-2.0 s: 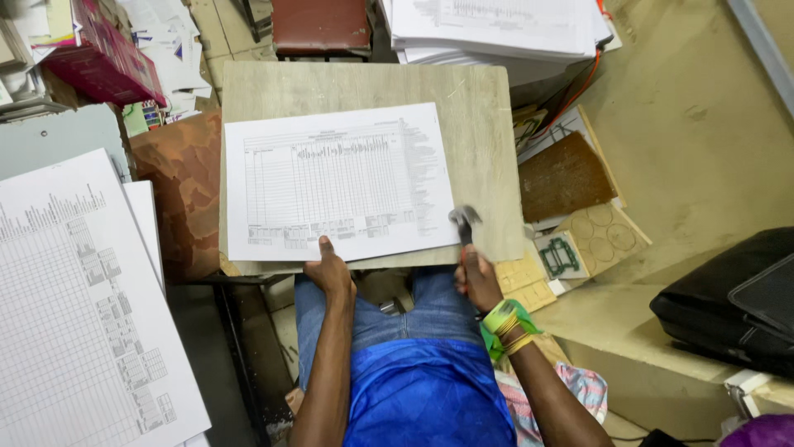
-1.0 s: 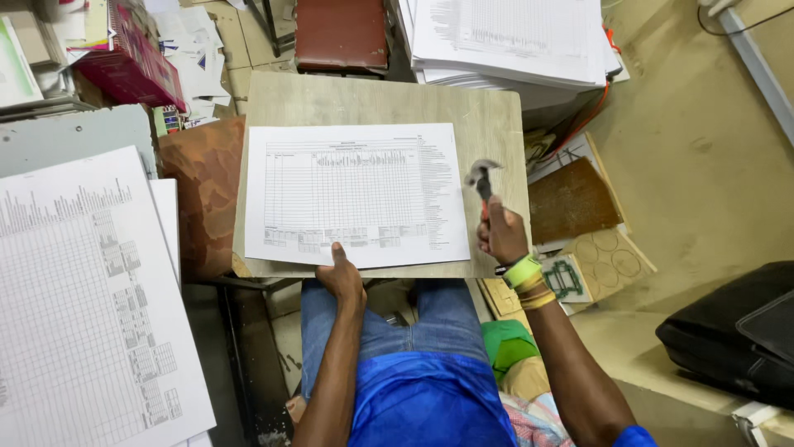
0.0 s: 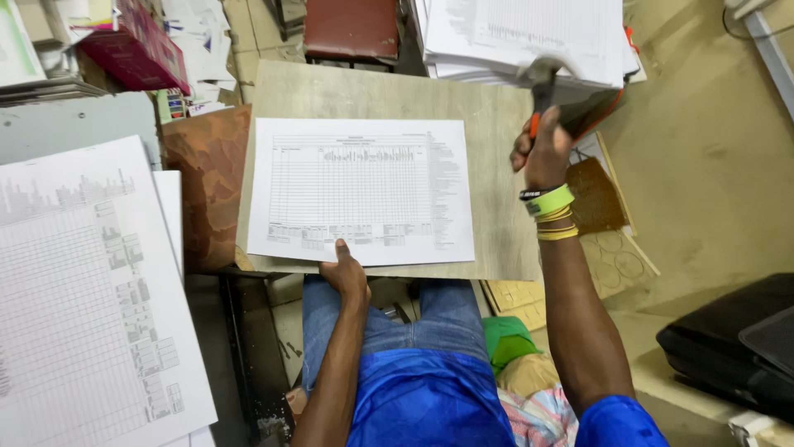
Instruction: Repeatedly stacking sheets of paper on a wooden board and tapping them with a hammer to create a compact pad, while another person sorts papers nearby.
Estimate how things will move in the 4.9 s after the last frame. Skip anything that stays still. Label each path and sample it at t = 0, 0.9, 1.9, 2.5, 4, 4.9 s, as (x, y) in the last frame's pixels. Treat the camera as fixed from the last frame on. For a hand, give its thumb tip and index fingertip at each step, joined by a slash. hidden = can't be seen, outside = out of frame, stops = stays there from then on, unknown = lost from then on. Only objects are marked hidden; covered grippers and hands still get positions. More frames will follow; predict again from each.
claw hammer with orange and black handle: (541, 99) (511, 105) (520, 116) (620, 103) (549, 294) (489, 276)
set of printed form sheets: (361, 191) (358, 185) (366, 193) (355, 193) (355, 189) (30, 323)
left hand: (340, 252)/(332, 262) (341, 249)/(330, 262) (340, 251)/(328, 262) (337, 251)/(327, 266) (333, 248)/(315, 264) (123, 398)/(162, 352)
right hand: (552, 123)/(521, 142) (531, 128)/(504, 155) (520, 148)/(500, 172) (628, 152)/(586, 156) (533, 315)/(520, 306) (496, 297)/(479, 314)

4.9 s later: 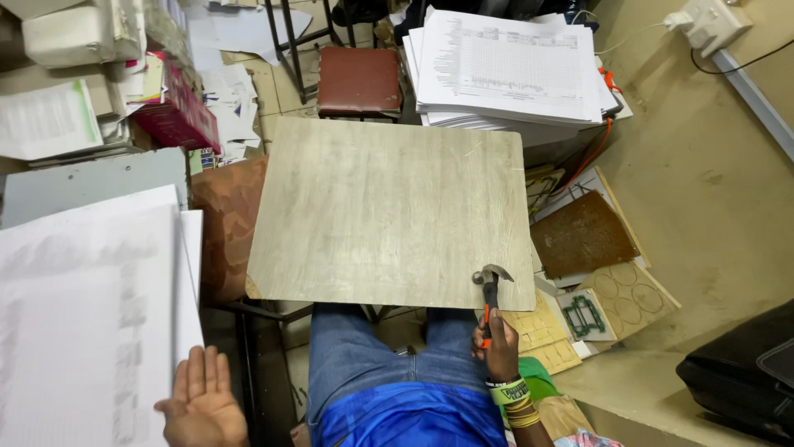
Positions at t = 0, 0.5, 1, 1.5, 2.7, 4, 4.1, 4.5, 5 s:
claw hammer with orange and black handle: (490, 296) (494, 291) (505, 304) (503, 298) (498, 284) (540, 306) (541, 308) (521, 315) (504, 300)
set of printed form sheets: (74, 341) (105, 323) stops
set of printed form sheets: (509, 66) (509, 66) (509, 66) (515, 64) (500, 78) (403, 198) (388, 253) (380, 265) (370, 240)
left hand: (146, 403)/(183, 364) (395, 167)/(397, 161) (429, 97)/(454, 83) (439, 117)/(447, 100) (454, 113)/(440, 115) (331, 163)/(321, 180) (315, 205)/(304, 224) (407, 348)/(411, 346) (346, 307)/(342, 311)
right hand: (497, 315)/(482, 334) (499, 313)/(487, 332) (508, 324)/(494, 343) (504, 317)/(494, 337) (500, 304)/(491, 328) (540, 334)/(523, 349) (542, 334)/(524, 349) (520, 344)/(498, 337) (503, 324)/(492, 322)

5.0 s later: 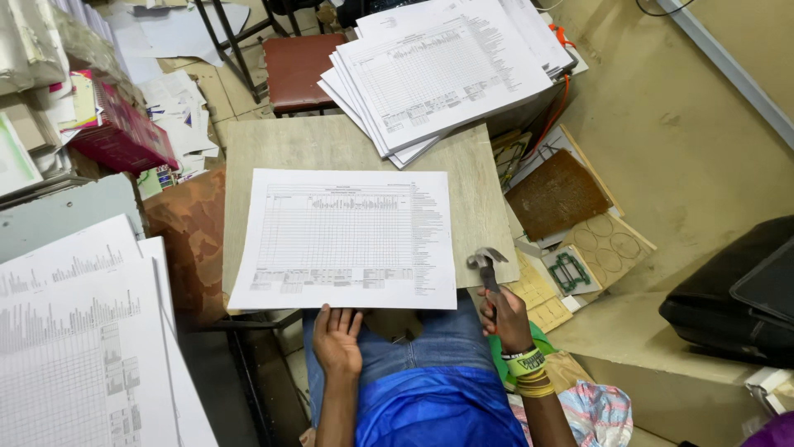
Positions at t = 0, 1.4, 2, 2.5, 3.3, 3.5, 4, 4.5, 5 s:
claw hammer with orange and black handle: (489, 278) (574, 323) (472, 287) (537, 295) (466, 252) (564, 269) (453, 240) (446, 204) (442, 212)
set of printed form sheets: (346, 240) (328, 246) (328, 250) (326, 247) (327, 262) (329, 257) (328, 249) (330, 260) (329, 263)
left hand: (333, 312)/(330, 316) (343, 297)/(333, 300) (342, 298)/(333, 302) (342, 297)/(333, 301) (346, 315)/(338, 317) (346, 313)/(339, 315) (349, 308)/(340, 310) (351, 323)/(341, 325) (349, 316)/(340, 318)
right hand: (491, 302)/(481, 301) (552, 331)/(517, 322) (490, 303)/(477, 327) (537, 325)/(505, 326) (484, 266)/(474, 285) (520, 272)/(503, 260) (487, 260)/(477, 269) (490, 210)/(476, 224) (450, 213)/(444, 240)

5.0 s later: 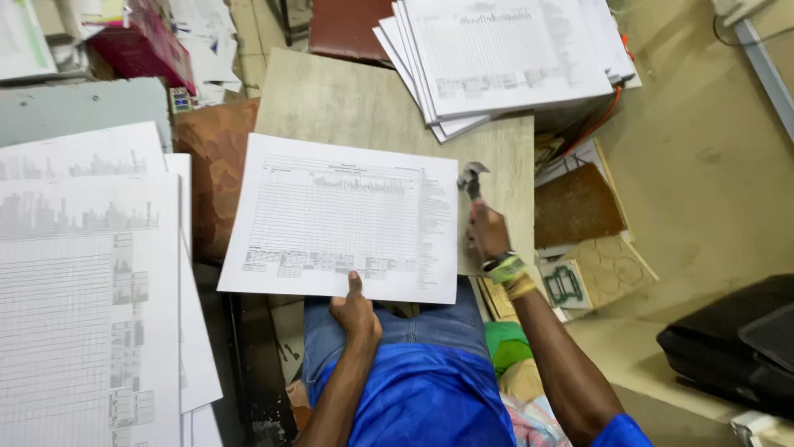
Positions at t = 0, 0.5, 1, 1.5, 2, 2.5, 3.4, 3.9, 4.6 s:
claw hammer with orange and black handle: (474, 190) (476, 182) (513, 145) (504, 168) (513, 149) (543, 229) (549, 290) (588, 234) (482, 192)
set of printed form sheets: (345, 219) (343, 221) (344, 206) (345, 213) (343, 202) (346, 207) (340, 199) (341, 198) (344, 204)
left hand: (355, 276)/(344, 276) (355, 273)/(344, 275) (356, 269)/(343, 270) (357, 271)/(345, 272) (355, 266)/(343, 267) (355, 260)/(343, 262) (347, 255)/(335, 256) (350, 256)/(338, 257) (331, 242)/(325, 245)
right hand: (482, 192)/(468, 219) (493, 188)/(476, 214) (531, 173)/(501, 194) (521, 171)/(497, 197) (540, 178)/(506, 200) (547, 253)/(508, 259) (540, 317)/(511, 313) (581, 260)/(535, 253) (492, 194)/(478, 216)

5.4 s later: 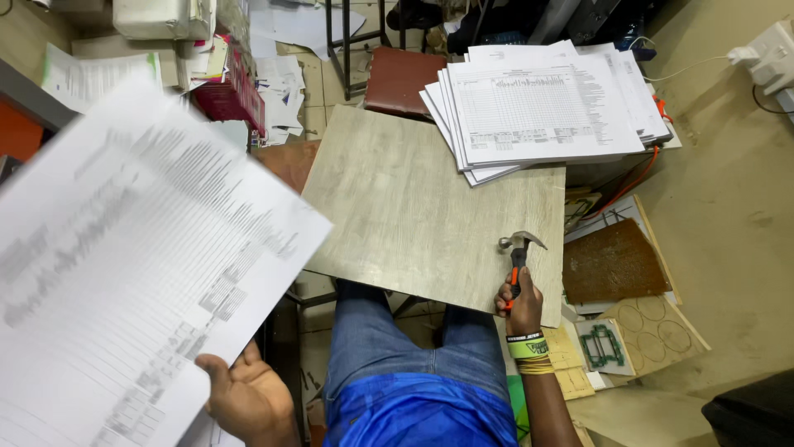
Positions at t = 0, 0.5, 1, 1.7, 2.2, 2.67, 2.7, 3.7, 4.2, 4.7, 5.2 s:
claw hammer with orange and black handle: (519, 258) (524, 282) (551, 321) (544, 315) (554, 312) (567, 272) (575, 268) (548, 245) (576, 269) (526, 270) (505, 271)
set of printed form sheets: (124, 273) (170, 300) stops
set of printed form sheets: (541, 109) (541, 109) (565, 77) (521, 105) (408, 144) (377, 235) (378, 235) (379, 220) (378, 224) (380, 230) (374, 243)
left hand: (200, 358)/(199, 335) (377, 253)/(384, 253) (473, 151)/(480, 158) (521, 157)/(526, 149) (347, 193)/(339, 203) (358, 285)/(343, 294) (359, 285)/(343, 293) (361, 283)/(344, 288) (360, 281)/(341, 287) (383, 281)/(366, 289) (379, 298)/(361, 299)
right hand: (529, 272)/(510, 288) (532, 297)/(510, 311) (557, 339)/(532, 351) (546, 340)/(524, 350) (560, 333)/(534, 343) (582, 301)/(544, 305) (591, 300)/(552, 301) (560, 287)/(531, 303) (570, 305)/(533, 304) (541, 298)/(518, 302) (513, 284)/(498, 302)

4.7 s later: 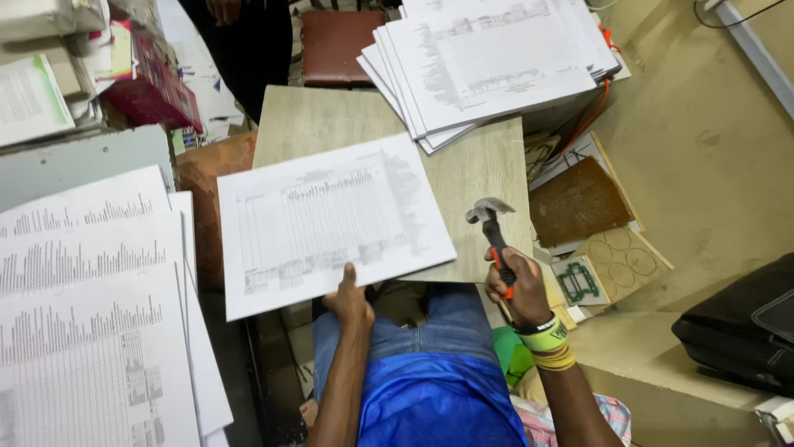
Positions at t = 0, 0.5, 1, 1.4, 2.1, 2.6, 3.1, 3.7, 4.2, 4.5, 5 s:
claw hammer with orange and black handle: (494, 233) (474, 237) (472, 222) (476, 223) (570, 150) (517, 192) (523, 254) (471, 244) (585, 221) (482, 207) (529, 208)
set of printed form sheets: (333, 225) (332, 242) (334, 236) (335, 236) (335, 232) (335, 228) (337, 226) (336, 231) (333, 234) (337, 227) (335, 227)
left hand: (353, 269)/(337, 279) (351, 287)/(334, 291) (354, 286)/(337, 289) (352, 286)/(335, 289) (354, 289)/(339, 293) (353, 285)/(336, 288) stops
right hand: (512, 260)/(490, 267) (483, 249)/(471, 269) (491, 235)/(478, 264) (498, 231)/(485, 261) (559, 188)/(515, 190) (509, 211)/(488, 216) (521, 276)/(502, 269) (479, 257)/(467, 284) (573, 248)/(529, 226) (499, 229)/(481, 253) (548, 236)/(515, 254)

